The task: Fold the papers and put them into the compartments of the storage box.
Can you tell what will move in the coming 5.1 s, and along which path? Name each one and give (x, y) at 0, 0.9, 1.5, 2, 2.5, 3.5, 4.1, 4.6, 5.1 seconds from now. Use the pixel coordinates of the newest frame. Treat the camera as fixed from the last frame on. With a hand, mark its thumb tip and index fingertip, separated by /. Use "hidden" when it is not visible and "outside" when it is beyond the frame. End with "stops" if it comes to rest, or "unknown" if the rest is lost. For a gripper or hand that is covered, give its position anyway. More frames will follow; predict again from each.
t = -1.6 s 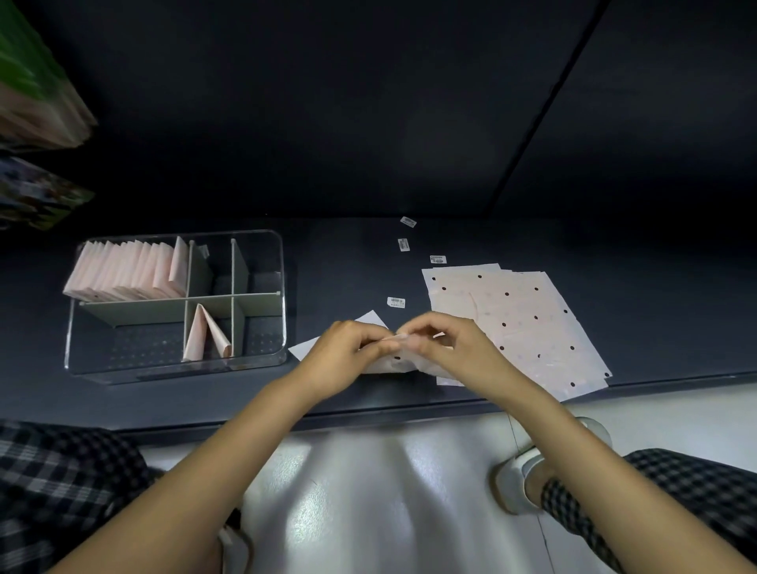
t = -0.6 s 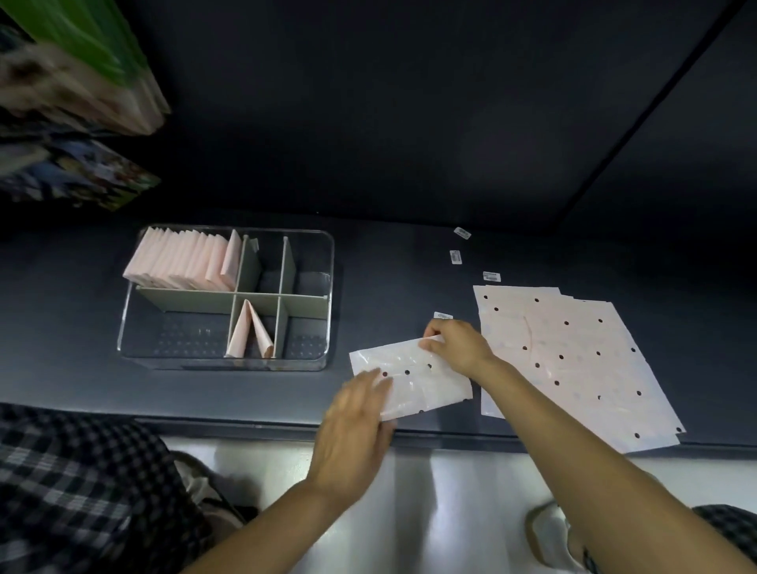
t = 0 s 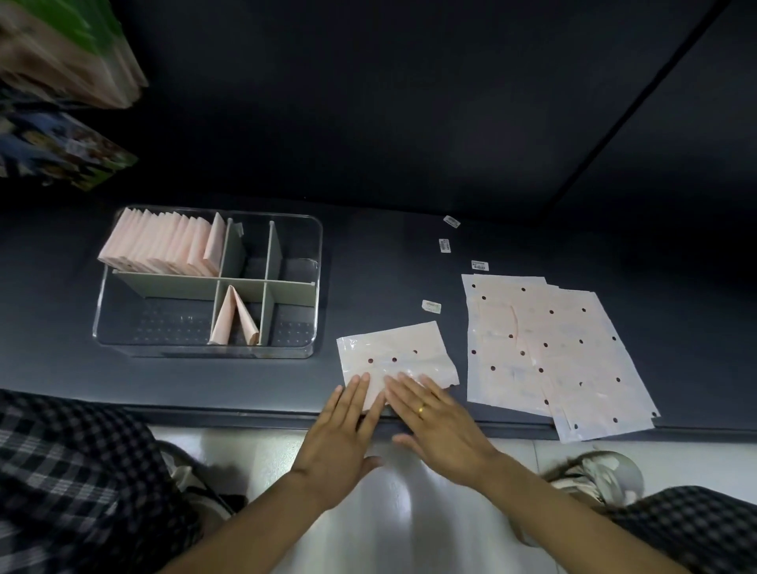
pink dotted paper sheet: (396, 359) (401, 366) (401, 363) (400, 364) (399, 376) (394, 361) (416, 397) (410, 397) (297, 393)
left hand: (385, 477)/(378, 406) (378, 396)/(379, 375) (405, 424)/(393, 368) (399, 415)/(408, 370) (378, 429)/(385, 422) (415, 457)/(413, 386) (403, 440)/(404, 413) (385, 388)/(391, 385) (283, 381)/(282, 374)
right hand: (394, 434)/(391, 391) (443, 384)/(437, 382) (405, 386)/(403, 351) (458, 392)/(439, 370) (401, 424)/(394, 410) (393, 357)/(398, 326) (431, 399)/(440, 391) (416, 413)/(416, 384) (309, 388)/(304, 392)

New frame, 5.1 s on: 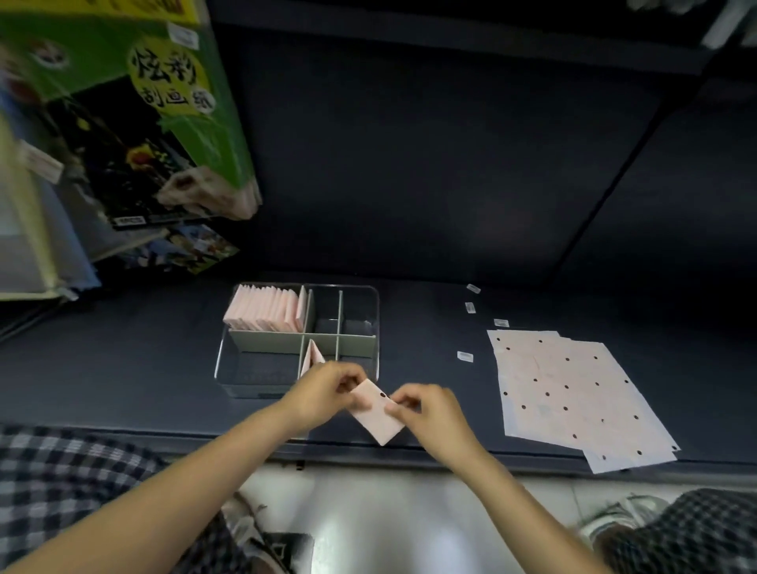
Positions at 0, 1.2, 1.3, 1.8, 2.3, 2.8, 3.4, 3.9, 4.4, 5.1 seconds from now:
pink dotted paper sheet: (377, 411) (312, 363) (308, 362) (316, 362) (325, 363) stops
pink dotted paper sheet: (582, 398) (582, 398) (582, 398) (582, 398) (573, 393) (564, 391) (470, 421) (464, 412) (459, 406) (458, 401)
left hand: (366, 402)/(365, 397) (306, 373)/(310, 360) (310, 372)/(311, 353) (334, 365)/(336, 351) (439, 422)/(442, 397) (441, 421)/(447, 396) (433, 443)/(435, 420) (431, 430)/(431, 397) (440, 460)/(441, 402) (441, 460)/(441, 398)
right hand: (386, 406)/(382, 409) (313, 353)/(324, 372) (313, 351)/(320, 370) (427, 368)/(420, 368) (581, 424)/(588, 418) (579, 404)/(567, 396) (456, 409)/(452, 413) (428, 379)/(431, 375) (429, 367)/(436, 366) (435, 356)/(443, 359)

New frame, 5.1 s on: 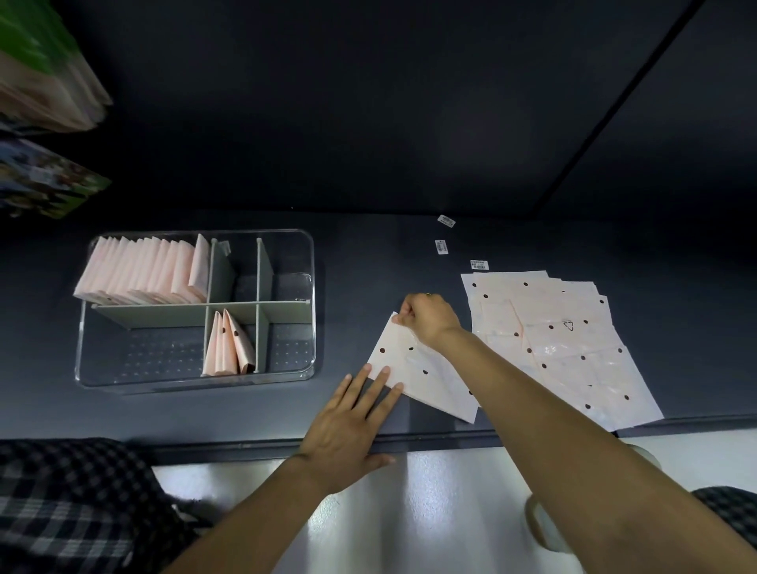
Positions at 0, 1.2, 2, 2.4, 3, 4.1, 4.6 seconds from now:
pink dotted paper sheet: (423, 370) (426, 372) (429, 376) (439, 373) (438, 368) (435, 366) (433, 364)
left hand: (401, 450)/(401, 377) (382, 444)/(373, 375) (374, 419)/(377, 407) (401, 377)/(387, 375) (437, 391)/(429, 348) (432, 409)/(425, 346) (436, 398)/(424, 348)
right hand: (396, 315)/(406, 318) (454, 437)/(458, 417) (468, 440)/(470, 430) (465, 396)/(460, 394) (466, 352)/(476, 365) (436, 396)/(452, 350) (475, 403)/(464, 385)

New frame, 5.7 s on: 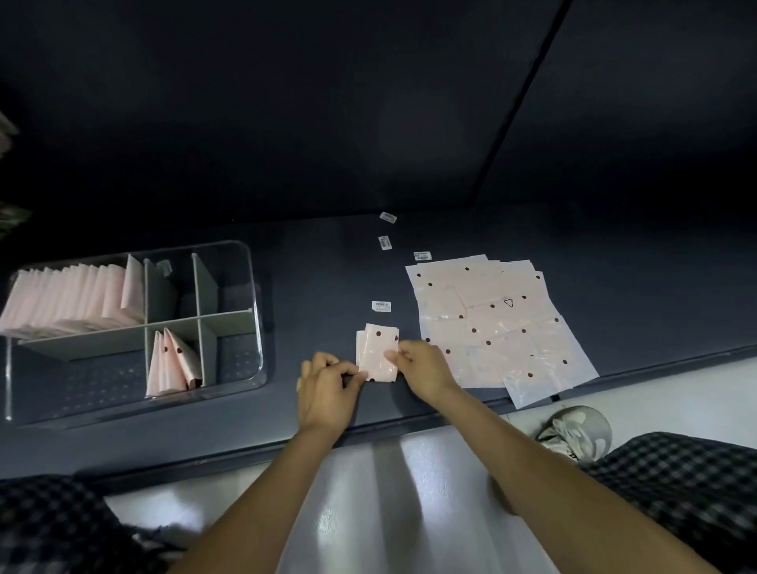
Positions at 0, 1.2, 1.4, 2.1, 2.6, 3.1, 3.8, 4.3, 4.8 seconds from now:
pink dotted paper sheet: (378, 353) (370, 363) (372, 377) (293, 390) (193, 339) (170, 358) (185, 358) stops
pink dotted paper sheet with heart: (509, 329) (509, 329) (509, 329) (509, 329) (509, 329) (509, 329) (504, 324) (496, 326) (377, 365)
left hand: (362, 367)/(359, 370) (395, 426)/(380, 370) (376, 404)/(364, 384) (272, 392)/(270, 390) (176, 366)/(175, 367) (142, 374)/(162, 343) (276, 379)/(287, 369) (336, 406)/(346, 371) (358, 419)/(358, 406)
right hand: (386, 350)/(400, 370) (358, 349)/(358, 335) (366, 358)/(373, 349) (304, 386)/(303, 387) (208, 345)/(208, 355) (175, 358)/(194, 362) (453, 360)/(471, 330) (521, 355)/(516, 353) (357, 404)/(356, 399)

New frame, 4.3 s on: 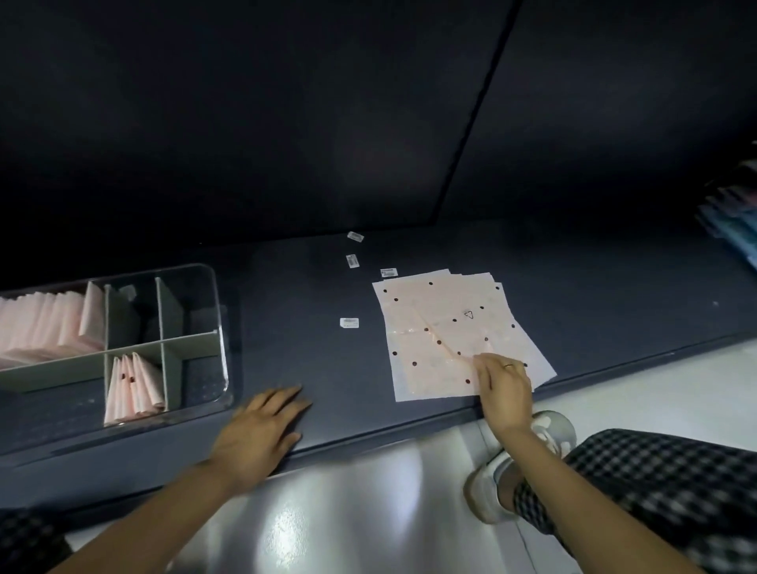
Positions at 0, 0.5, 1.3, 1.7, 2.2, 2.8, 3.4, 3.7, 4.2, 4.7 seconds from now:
pink dotted paper sheet with heart: (461, 337) (346, 381) (327, 373) (320, 376) (315, 375) (321, 372) (324, 378) (330, 378) (332, 375) (326, 376)
left hand: (304, 423)/(315, 388) (327, 435)/(326, 423) (291, 442)/(268, 369) (303, 459)/(295, 398) (312, 471)/(297, 401) (312, 470)/(301, 400) (309, 422)/(303, 389) (287, 394)/(284, 393) (340, 398)/(326, 360) (352, 421)/(328, 368)
right hand: (483, 364)/(480, 362) (325, 421)/(325, 416) (296, 348)/(308, 348) (291, 349)/(302, 347) (292, 344)/(297, 332) (367, 405)/(379, 394) (368, 388)/(360, 382) (365, 365)/(371, 366) (364, 352)/(382, 363) (334, 387)/(332, 359)

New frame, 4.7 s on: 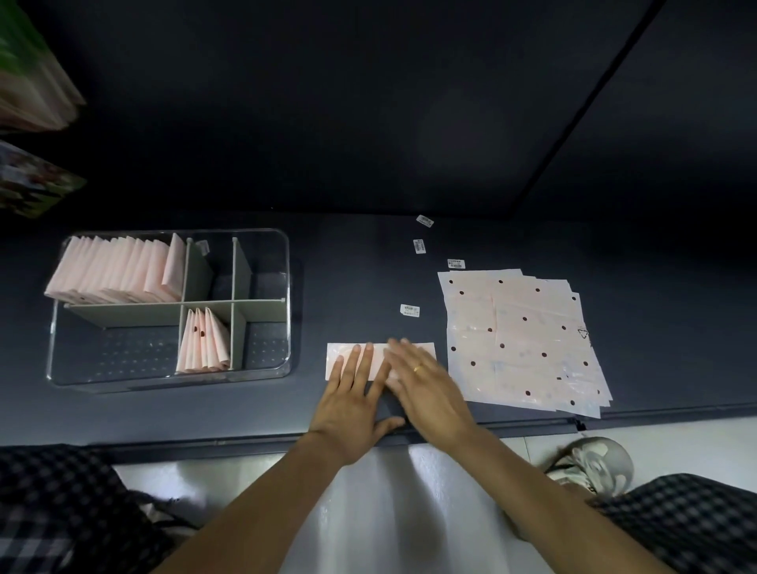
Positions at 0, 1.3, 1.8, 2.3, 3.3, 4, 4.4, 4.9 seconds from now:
pink dotted paper sheet with heart: (380, 361) (382, 377) (376, 364) (378, 360) (373, 373) (333, 395) (250, 337) (222, 330)
left hand: (404, 413)/(386, 354) (364, 401)/(383, 389) (363, 378)/(347, 372) (397, 418)/(380, 364) (364, 396)/(359, 375) (327, 377)/(327, 374) (220, 349)/(201, 351) (208, 344)/(197, 344)
right hand: (390, 374)/(390, 346) (408, 416)/(392, 386) (388, 362)/(410, 381) (390, 362)/(405, 378) (381, 345)/(386, 347) (337, 384)/(344, 384) (258, 337)/(266, 344) (232, 329)/(236, 328)

